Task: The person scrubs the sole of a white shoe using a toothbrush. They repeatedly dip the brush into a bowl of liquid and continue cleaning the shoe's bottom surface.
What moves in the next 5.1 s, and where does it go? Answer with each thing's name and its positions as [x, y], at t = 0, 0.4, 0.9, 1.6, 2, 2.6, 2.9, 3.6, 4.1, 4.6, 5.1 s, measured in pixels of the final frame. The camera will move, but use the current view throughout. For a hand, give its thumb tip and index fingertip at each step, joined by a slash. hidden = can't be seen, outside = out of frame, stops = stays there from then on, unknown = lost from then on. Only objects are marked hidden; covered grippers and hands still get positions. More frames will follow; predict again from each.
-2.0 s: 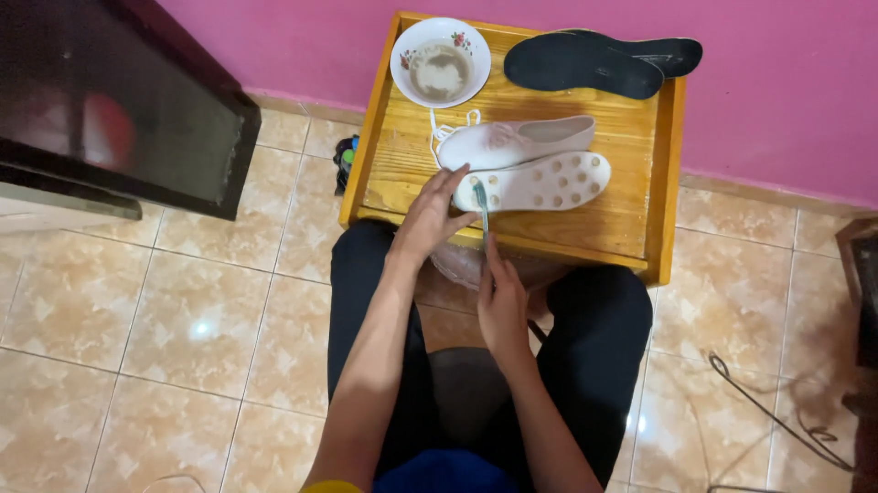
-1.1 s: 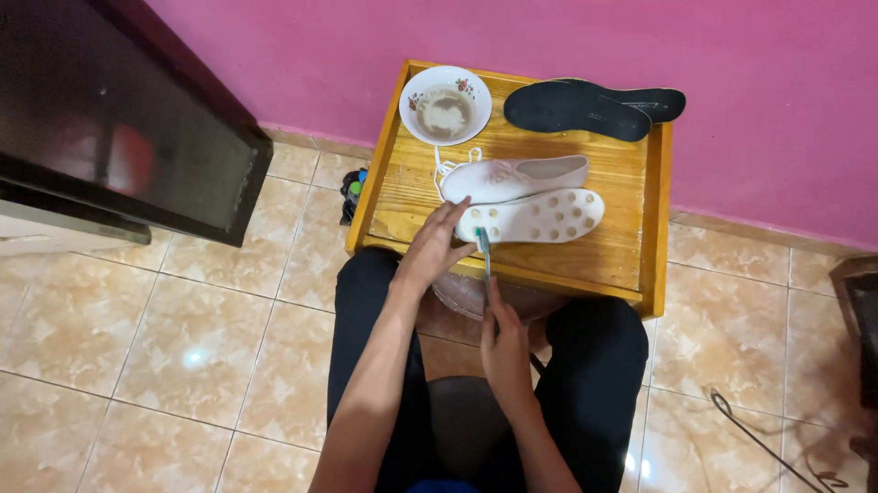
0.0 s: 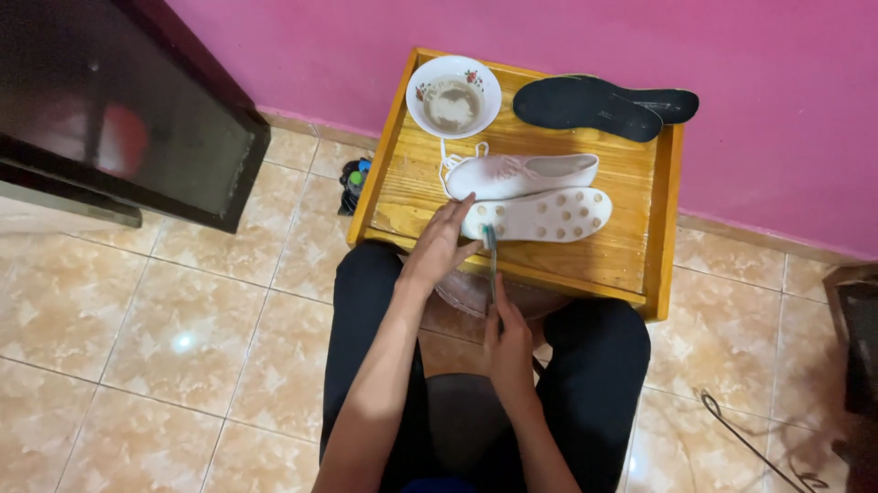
right hand: [495, 308]/[501, 268] [488, 296]/[492, 259] [485, 305]/[490, 266] [496, 306]/[492, 264] [502, 303]/[496, 263] [508, 293]/[504, 255] [514, 283]/[516, 254] [505, 293]/[503, 268] [498, 310]/[501, 280] [495, 296]/[501, 265] [499, 308]/[506, 275]

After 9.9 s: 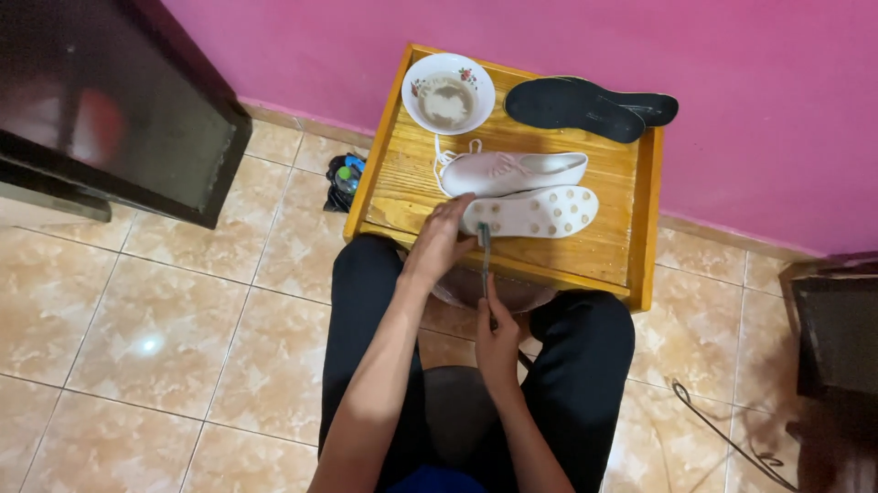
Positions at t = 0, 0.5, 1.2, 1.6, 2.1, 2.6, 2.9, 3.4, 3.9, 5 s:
green toothbrush: [486, 257] [488, 243] [522, 238] [525, 238] [490, 252] [485, 248] [484, 240] [493, 253] [490, 247] [505, 252]
right hand: [485, 302]/[492, 274] [485, 285]/[492, 258] [523, 282]/[528, 255] [543, 271]/[528, 253] [502, 291]/[497, 267] [501, 285]/[500, 255] [501, 278]/[498, 249] [511, 292]/[509, 264] [503, 282]/[502, 256] [515, 295]/[506, 274]

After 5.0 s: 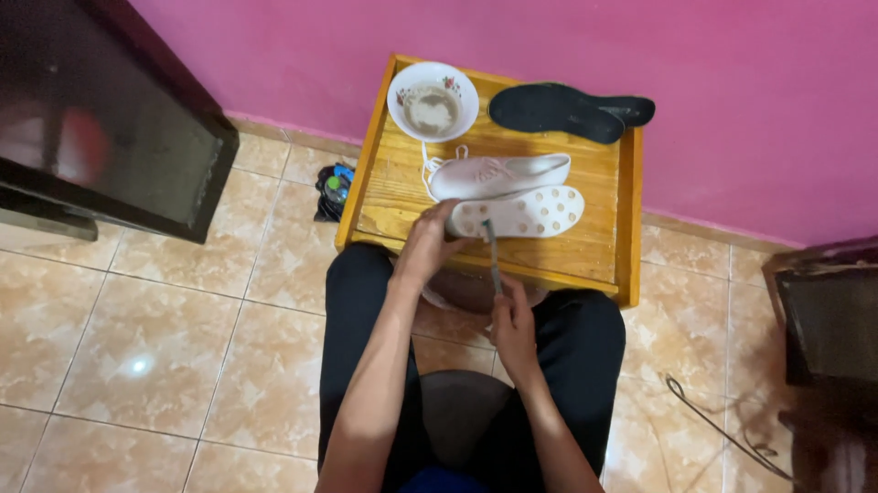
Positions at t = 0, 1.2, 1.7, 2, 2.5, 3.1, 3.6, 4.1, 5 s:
green toothbrush: [492, 255] [476, 246] [476, 249] [477, 240] [476, 251] [477, 240] [477, 255] [485, 262] [478, 246]
right hand: [505, 297]/[495, 276] [482, 287]/[480, 263] [479, 290]/[480, 264] [476, 276]/[477, 254] [482, 289]/[479, 270] [479, 278]/[479, 261] [480, 293]/[480, 273] [491, 305]/[486, 280] [484, 283]/[483, 263]

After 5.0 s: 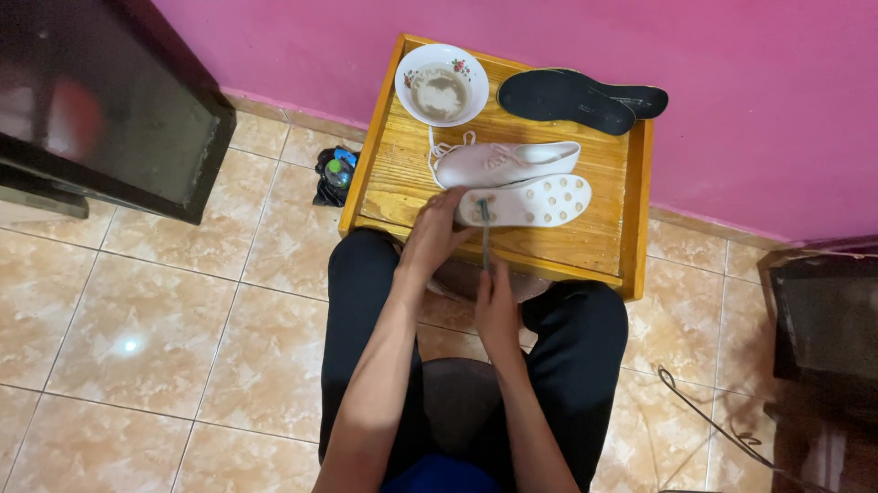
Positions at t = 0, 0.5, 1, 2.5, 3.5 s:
green toothbrush: [486, 236] [486, 229] [485, 243] [501, 246] [486, 233]
right hand: [490, 274]/[489, 253] [488, 263]/[488, 242] [487, 283]/[486, 261] [507, 287]/[512, 261] [486, 269]/[488, 237]

